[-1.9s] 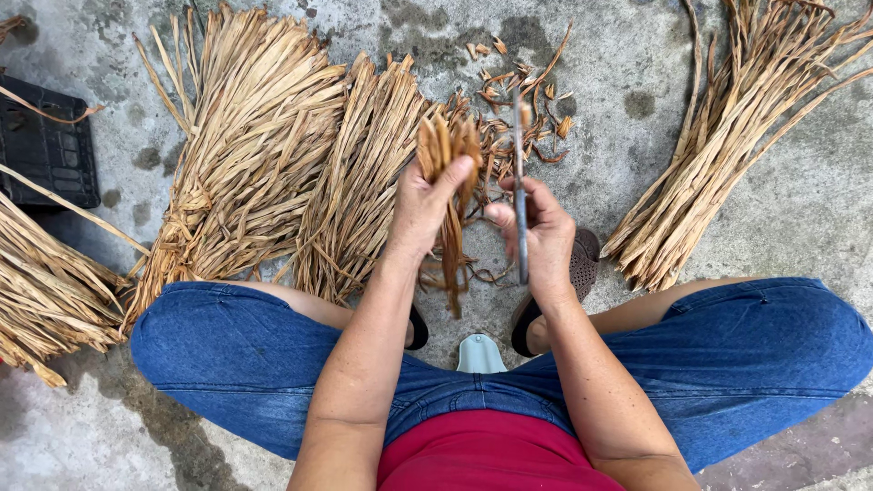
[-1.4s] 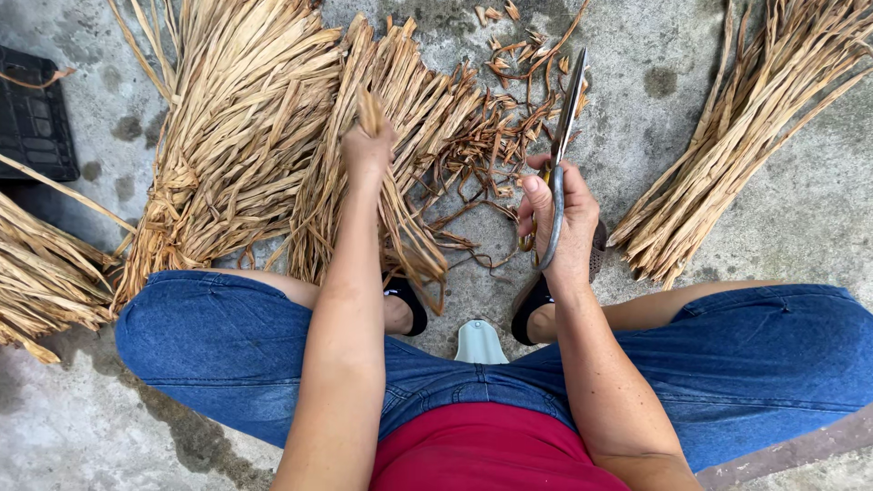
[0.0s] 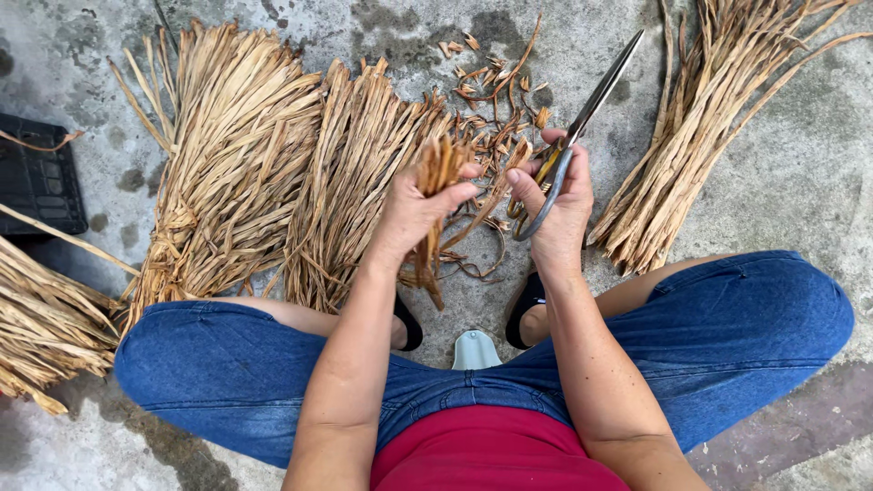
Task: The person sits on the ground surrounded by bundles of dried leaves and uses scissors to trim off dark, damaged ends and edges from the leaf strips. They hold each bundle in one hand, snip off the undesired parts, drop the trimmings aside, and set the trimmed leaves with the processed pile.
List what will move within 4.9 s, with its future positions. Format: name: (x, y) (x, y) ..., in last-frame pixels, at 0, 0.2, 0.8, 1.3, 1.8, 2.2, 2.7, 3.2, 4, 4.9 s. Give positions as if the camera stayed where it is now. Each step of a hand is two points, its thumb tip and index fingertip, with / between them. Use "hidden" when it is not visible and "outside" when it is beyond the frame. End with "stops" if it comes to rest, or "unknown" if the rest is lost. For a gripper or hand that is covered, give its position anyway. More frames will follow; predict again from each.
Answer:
large metal scissors: (567, 142) (553, 147) (474, 192) (482, 186) (507, 167) (503, 169) (501, 166) (560, 143) (495, 179) (494, 193)
handful of dried leaf strips: (434, 205) (465, 186) (422, 188) (429, 189) (337, 183) (372, 221) (374, 230) (414, 206) (447, 191) (426, 198)
left hand: (469, 192)/(468, 171) (494, 200)/(477, 168) (444, 163)/(444, 169) (450, 165)/(452, 163) (331, 115)/(326, 116) (360, 172)/(337, 167) (371, 186)/(354, 179) (435, 192)/(437, 181) (472, 198)/(453, 178) (444, 181)/(444, 172)
right hand: (510, 172)/(546, 134) (497, 181)/(529, 143) (445, 226)/(476, 165) (455, 214)/(479, 180) (479, 188)/(489, 171) (478, 188)/(486, 175) (478, 187)/(484, 173) (512, 162)/(538, 137) (465, 217)/(481, 176) (459, 218)/(493, 160)

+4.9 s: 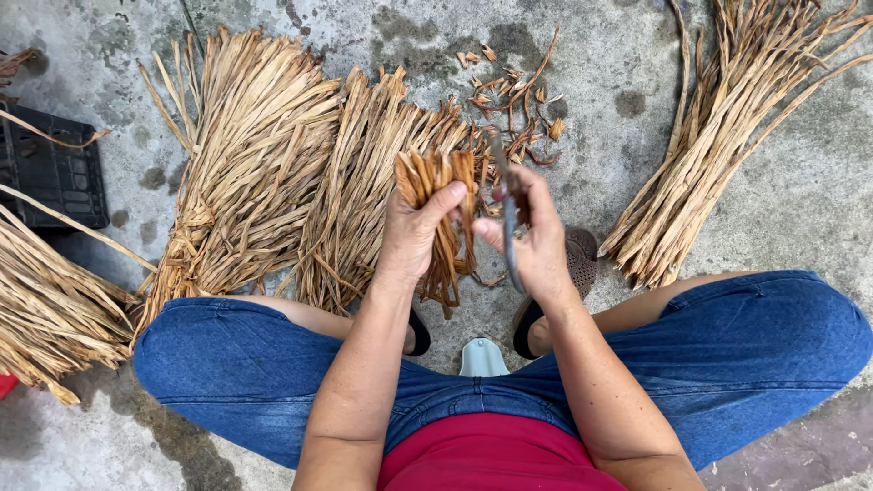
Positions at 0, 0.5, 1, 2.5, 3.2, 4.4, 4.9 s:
large metal scissors: (507, 202) (478, 213) (518, 184) (518, 179) (516, 174) (543, 156) (592, 151)
handful of dried leaf strips: (441, 205) (430, 206) (393, 198) (380, 233) (387, 225) (389, 218) (406, 229)
left hand: (458, 189)/(459, 179) (450, 183)/(447, 177) (384, 148)/(391, 142) (378, 206)/(368, 183) (389, 194)/(375, 171) (398, 182)/(395, 172) (425, 200)/(428, 198)
right hand: (472, 226)/(508, 169) (451, 246)/(480, 192) (487, 208)/(498, 189) (492, 197)/(499, 187) (492, 190)/(497, 184) (505, 174)/(522, 154) (528, 177)/(570, 142)

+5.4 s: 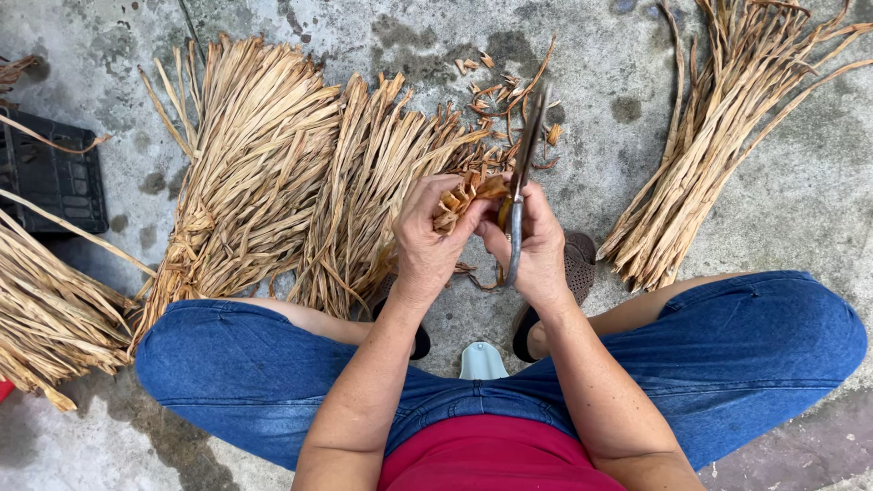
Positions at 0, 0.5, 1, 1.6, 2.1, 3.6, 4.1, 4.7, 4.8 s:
large metal scissors: (518, 188) (477, 218) (484, 219) (549, 179) (536, 175) (494, 203) (501, 200) (523, 183) (521, 184)
handful of dried leaf strips: (464, 205) (418, 210) (439, 211) (398, 190) (430, 219) (443, 198) (453, 196) (343, 193) (352, 197)
left hand: (483, 204)/(466, 184) (439, 184)/(432, 168) (463, 195)/(459, 179) (416, 136)/(408, 139) (445, 178)/(442, 175) (459, 181)/(453, 163) (472, 188)/(466, 173) (337, 124)/(320, 116) (344, 139)/(336, 131)
right hand: (481, 222)/(500, 178) (444, 251)/(479, 186) (453, 243)/(478, 196) (523, 190)/(522, 182) (512, 185)/(515, 180) (462, 230)/(493, 181) (472, 219)/(488, 200) (497, 198)/(503, 191) (497, 197)/(502, 191)

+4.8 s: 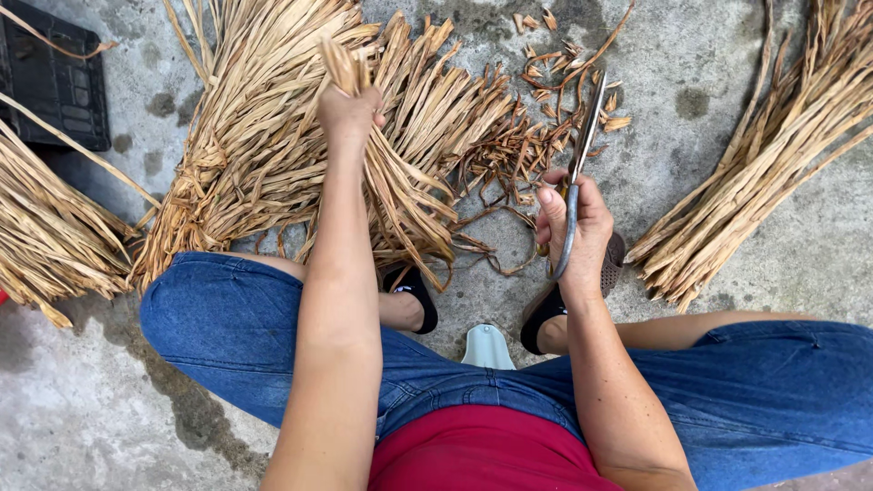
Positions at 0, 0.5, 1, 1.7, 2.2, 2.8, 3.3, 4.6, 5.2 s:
large metal scissors: (573, 177) (567, 173) (567, 172) (658, 161) (579, 177) (611, 185) (633, 194) (525, 210) (569, 200)
handful of dried leaf strips: (379, 157) (410, 195) (406, 191) (469, 217) (469, 187) (485, 201) (508, 204) (466, 192) (498, 198)
left hand: (380, 90)/(371, 80) (403, 145)/(382, 129) (405, 136)/(383, 126) (492, 208)/(493, 183) (501, 196)/(487, 173) (514, 214)/(513, 187) (536, 224)/(538, 191) (494, 185)/(493, 160) (524, 207)/(529, 185)
right hand: (544, 188)/(548, 180) (538, 187)/(542, 181) (536, 186)/(541, 180) (591, 170)/(621, 149) (522, 210)/(548, 181) (543, 217)/(571, 175) (550, 212)/(590, 168) (493, 235)/(510, 195) (514, 216)/(543, 186)

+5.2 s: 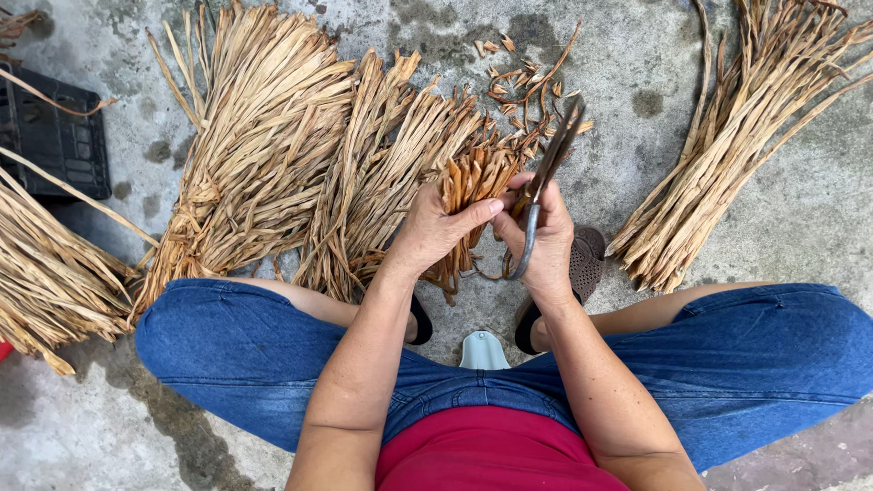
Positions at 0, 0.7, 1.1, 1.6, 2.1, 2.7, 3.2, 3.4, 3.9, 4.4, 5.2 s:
large metal scissors: (536, 194) (594, 148) (846, 38) (838, 14) (802, 83) (756, 170) (748, 141) (792, 138) (550, 154) (514, 175) (513, 178)
handful of dried leaf strips: (471, 198) (555, 106) (604, 48) (623, 12) (636, 47) (655, 96) (383, 119) (328, 72) (395, 81) (430, 114) (426, 118)
left hand: (494, 203)/(498, 183) (538, 178)/(498, 64) (406, 192)/(400, 189) (454, 152)/(453, 134) (468, 166)/(460, 173) outside outside outside/(388, 9) (412, 83)/(427, 76) (438, 120)/(445, 114) (428, 108)/(441, 81)
right hand: (488, 214)/(511, 183) (525, 119)/(552, 75) outside outside unknown

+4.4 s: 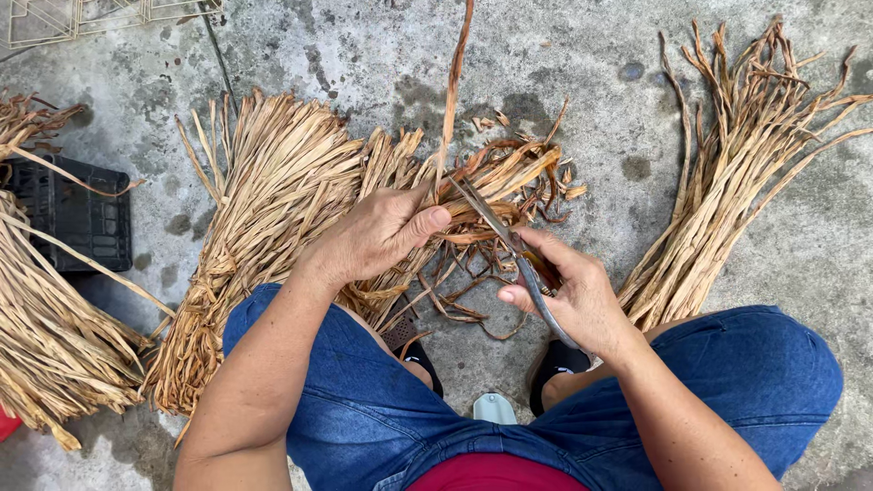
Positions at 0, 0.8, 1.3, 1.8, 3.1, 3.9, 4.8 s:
large metal scissors: (516, 252) (514, 255) (518, 257) (507, 261) (507, 255) (500, 262) (501, 264)
handful of dried leaf strips: (436, 205) (432, 207) (433, 209) (430, 217) (427, 216) (420, 218) (416, 234)
left hand: (444, 213)/(449, 201) (435, 201)/(444, 173) (444, 208)/(438, 177) (435, 209)/(433, 229) (429, 212)/(439, 217) (426, 220)/(456, 185) (424, 236)/(438, 217)
right hand: (503, 296)/(518, 234) (496, 299)/(514, 239) (501, 298)/(508, 242) (495, 300)/(510, 239) (499, 300)/(514, 241) (494, 307)/(505, 251) (495, 312)/(504, 246)

